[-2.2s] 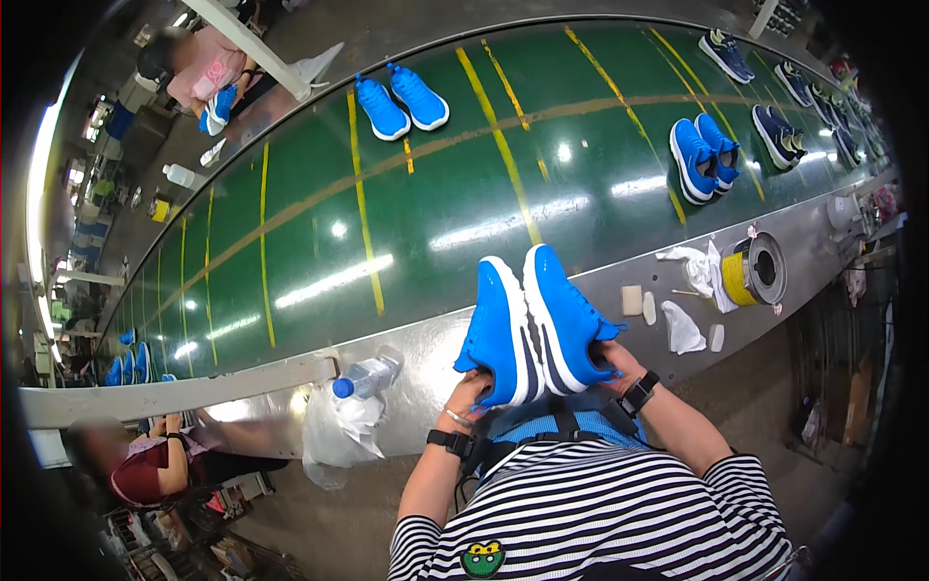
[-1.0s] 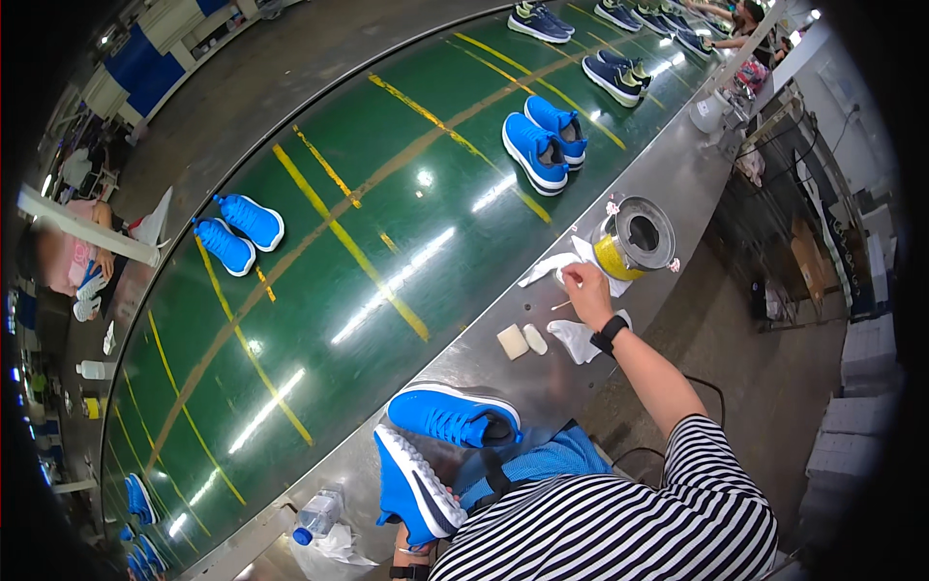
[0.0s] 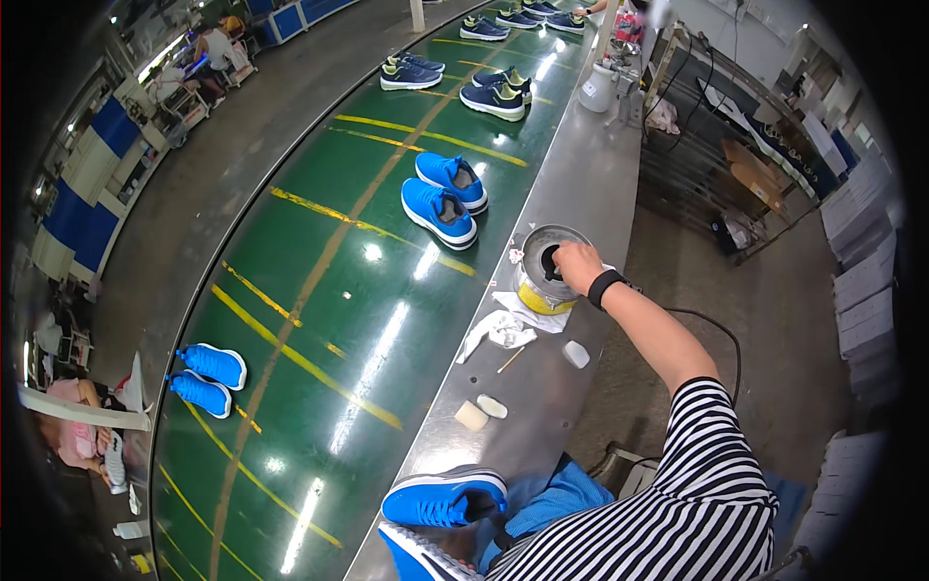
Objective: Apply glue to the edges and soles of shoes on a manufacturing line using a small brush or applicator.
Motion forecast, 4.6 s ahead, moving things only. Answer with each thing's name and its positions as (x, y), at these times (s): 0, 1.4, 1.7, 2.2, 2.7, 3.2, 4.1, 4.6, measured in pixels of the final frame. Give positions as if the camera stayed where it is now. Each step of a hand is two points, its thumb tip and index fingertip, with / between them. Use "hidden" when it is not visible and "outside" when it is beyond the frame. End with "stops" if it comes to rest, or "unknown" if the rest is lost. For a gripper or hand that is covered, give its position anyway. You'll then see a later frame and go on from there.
small white cloth: hidden (451, 551) (450, 549) (444, 541) (444, 548) (438, 548) (429, 542) (439, 549)
right hand: (562, 261)/(561, 261) (443, 525)/(440, 523) (441, 525)/(441, 521) (434, 520)/(433, 517) (437, 527)/(437, 525) (427, 530)/(432, 527) (415, 520)/(421, 521) (424, 534)/(430, 532)

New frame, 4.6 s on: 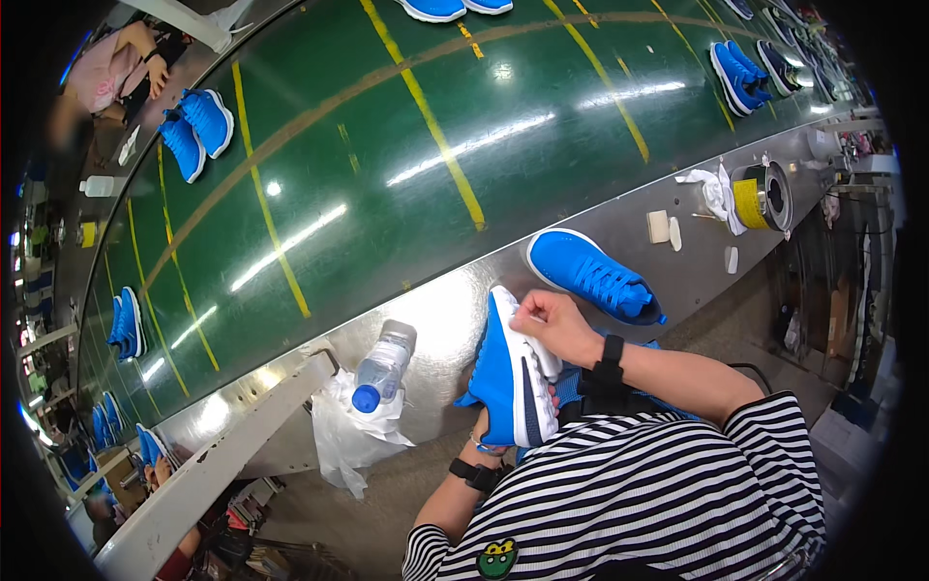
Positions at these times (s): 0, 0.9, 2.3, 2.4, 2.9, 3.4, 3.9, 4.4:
blue sneaker with white sole: (509, 370) (485, 384) (475, 311) (496, 317) (615, 320) (598, 332) (571, 77) (591, 99)
blue sneaker with white sole: (595, 276) (595, 276) (595, 276) (595, 276) (595, 276) (602, 281) (593, 106) (636, 103)
small white cloth: (543, 350) (531, 297) (608, 352) (686, 298) (703, 260) (689, 269) (699, 235) (682, 244)
left hand: (506, 375)/(542, 374) (470, 391)/(511, 379) (463, 339)/(455, 320) (481, 346)/(460, 327) (617, 376)/(612, 341) (615, 337)/(591, 321) (579, 158)/(558, 132) (577, 320)/(567, 290)
right hand: (513, 323)/(521, 324) (532, 257)/(527, 254) (643, 313)/(635, 311) (717, 278)/(711, 275) (717, 244)/(714, 242) (702, 252)/(700, 252) (712, 221)/(710, 221) (696, 216)/(698, 203)

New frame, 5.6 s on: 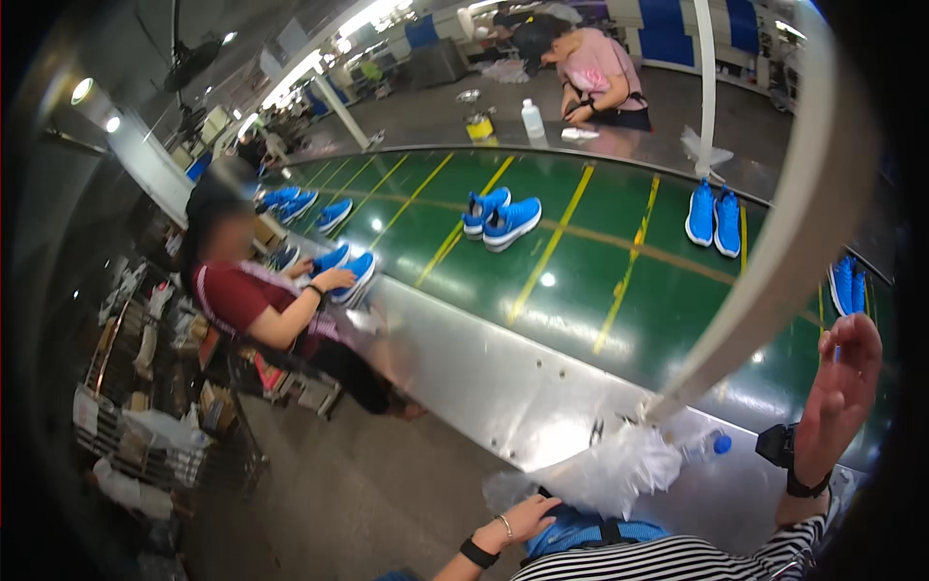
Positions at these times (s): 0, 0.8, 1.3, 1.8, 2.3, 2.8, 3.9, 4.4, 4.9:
blue sneaker with white sole: (486, 212) (490, 203) (528, 325) (668, 537) (740, 457) (761, 468) stops
blue sneaker with white sole: (512, 222) (518, 222) (545, 347) (737, 541) (778, 486) (815, 474) (808, 471) (814, 467) (815, 466)
small oval white eraser: (820, 500) (820, 500) (820, 500) (820, 500) (820, 500) (826, 494) (802, 491) stops
left hand: (553, 517)/(561, 499) (496, 254)/(500, 236) (498, 339)/(513, 328) (669, 548)/(678, 518) (726, 521)/(729, 499) (766, 507)/(784, 464) (767, 507)/(763, 474) stops
right hand: (829, 426)/(856, 320) (803, 405)/(840, 398) (711, 322)/(756, 314) (770, 545)/(778, 538) (800, 515)/(803, 513) (811, 502)/(811, 504) (788, 499)/(786, 502) unknown

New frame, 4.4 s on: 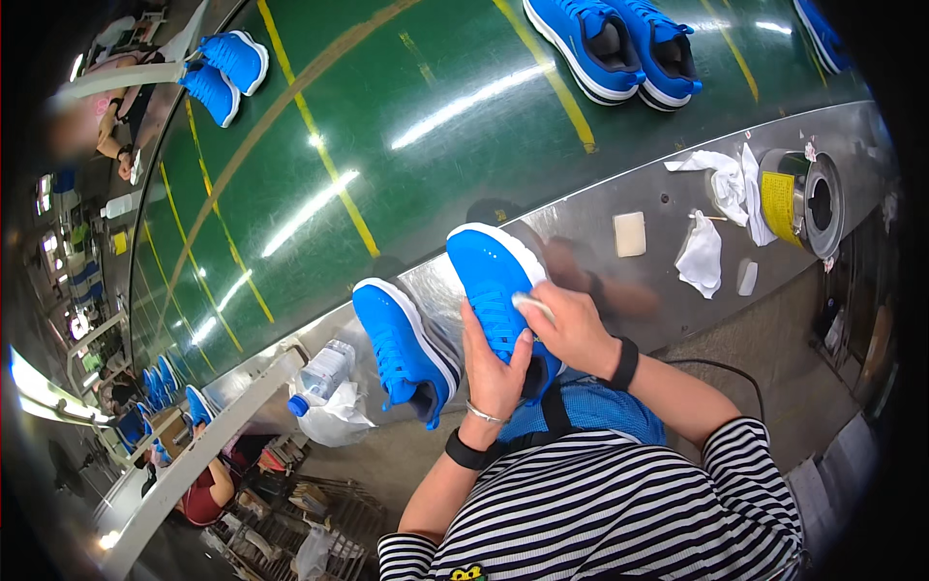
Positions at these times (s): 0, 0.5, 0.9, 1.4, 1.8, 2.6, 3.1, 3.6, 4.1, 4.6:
blue sneaker with white sole: (406, 349) (406, 349) (406, 349) (406, 349) (406, 349) (406, 349) (406, 349) (406, 349) (416, 321) (446, 329)
blue sneaker with white sole: (502, 302) (503, 302) (504, 301) (505, 304) (507, 302) (513, 300) (510, 302) (521, 291) (523, 285) (537, 309)
small oval white eraser: (541, 315) (540, 310) (522, 279) (544, 315) (542, 309) (503, 253) (557, 288) (631, 255) (639, 265) (639, 265)
left hand: (527, 335)/(465, 298) (527, 336)/(467, 299) (526, 334)/(471, 299) (526, 337)/(463, 300) (531, 335)/(465, 300) (538, 334)/(475, 299) (530, 329)/(460, 298) (556, 331)/(489, 292) (424, 370)/(409, 353) (447, 379)/(453, 369)

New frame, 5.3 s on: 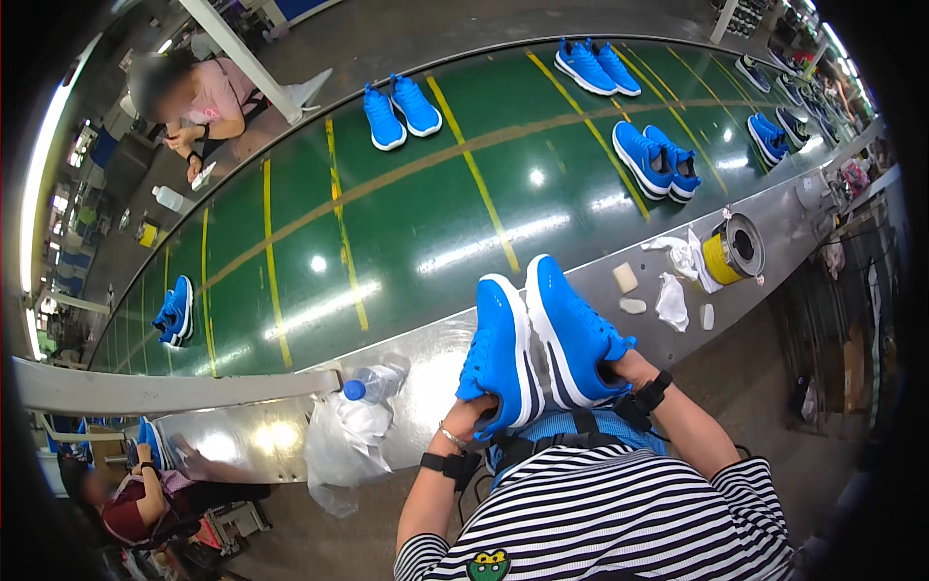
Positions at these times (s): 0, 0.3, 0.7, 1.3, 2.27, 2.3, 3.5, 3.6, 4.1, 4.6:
blue sneaker with white sole: (499, 353) (496, 354) (487, 348) (502, 360) (481, 340) (482, 339) (530, 253) (544, 207) hidden hidden
blue sneaker with white sole: (575, 333) (579, 332) (573, 321) (549, 326) (562, 307) (561, 308) (573, 232) (583, 182) hidden hidden
left hand: (495, 402)/(497, 377) (489, 397)/(486, 378) (476, 393)/(456, 354) (481, 371)/(473, 355) (444, 337)/(468, 333) (445, 337)/(471, 332) (498, 379)/(499, 373) (511, 402)/(510, 396) (491, 453)/(485, 443) (360, 478)/(358, 463)
right hand: (590, 358)/(580, 340) (596, 349)/(586, 336) (592, 347)/(594, 306) (569, 347)/(581, 307) (587, 285)/(559, 295) (586, 285)/(556, 294) (562, 309)/(561, 283) (575, 252)/(572, 231) (636, 431)/(638, 417) (155, 544)/(90, 416)

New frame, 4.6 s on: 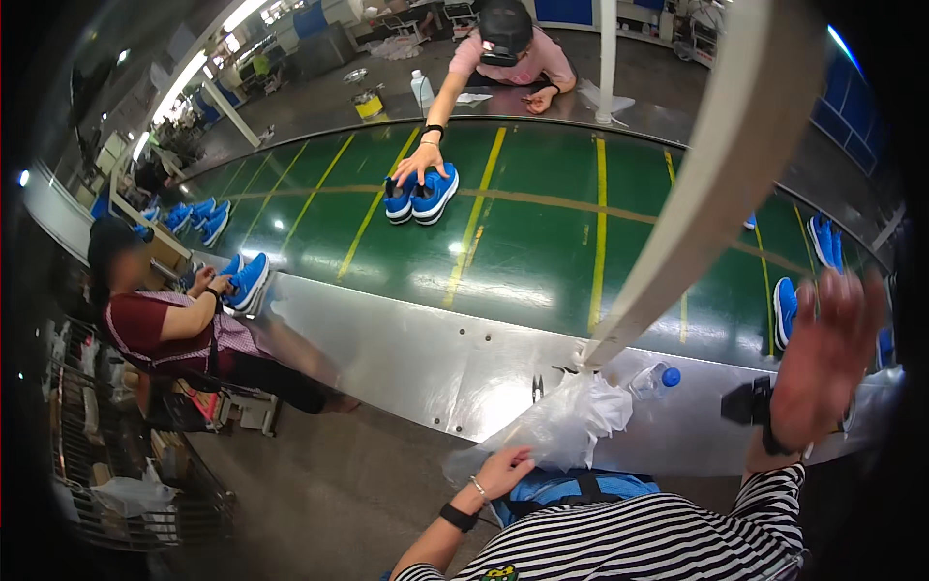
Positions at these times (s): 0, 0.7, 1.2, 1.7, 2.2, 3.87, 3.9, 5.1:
blue sneaker with white sole: (229, 273) (229, 273) (229, 273) (229, 273) (229, 273) (649, 513) (669, 509) (726, 392)
blue sneaker with white sole: (250, 282) (250, 282) (250, 282) (250, 282) (250, 282) (646, 528) (662, 524) (746, 407)
left hand: (531, 463)/(530, 448) (496, 487)/(493, 466) (464, 469)/(468, 448) (389, 406)/(395, 391) (352, 257)/(350, 233) (574, 524)/(586, 497) (590, 526)/(600, 500) (683, 415)/(679, 391)
right hand: (838, 402)/(859, 269) (651, 228)/(683, 195) (672, 218)/(692, 200) (747, 253)/(761, 243) (761, 270)/(778, 273) (723, 541)/(731, 528) (732, 557)/(736, 549) (720, 435)/(733, 417)

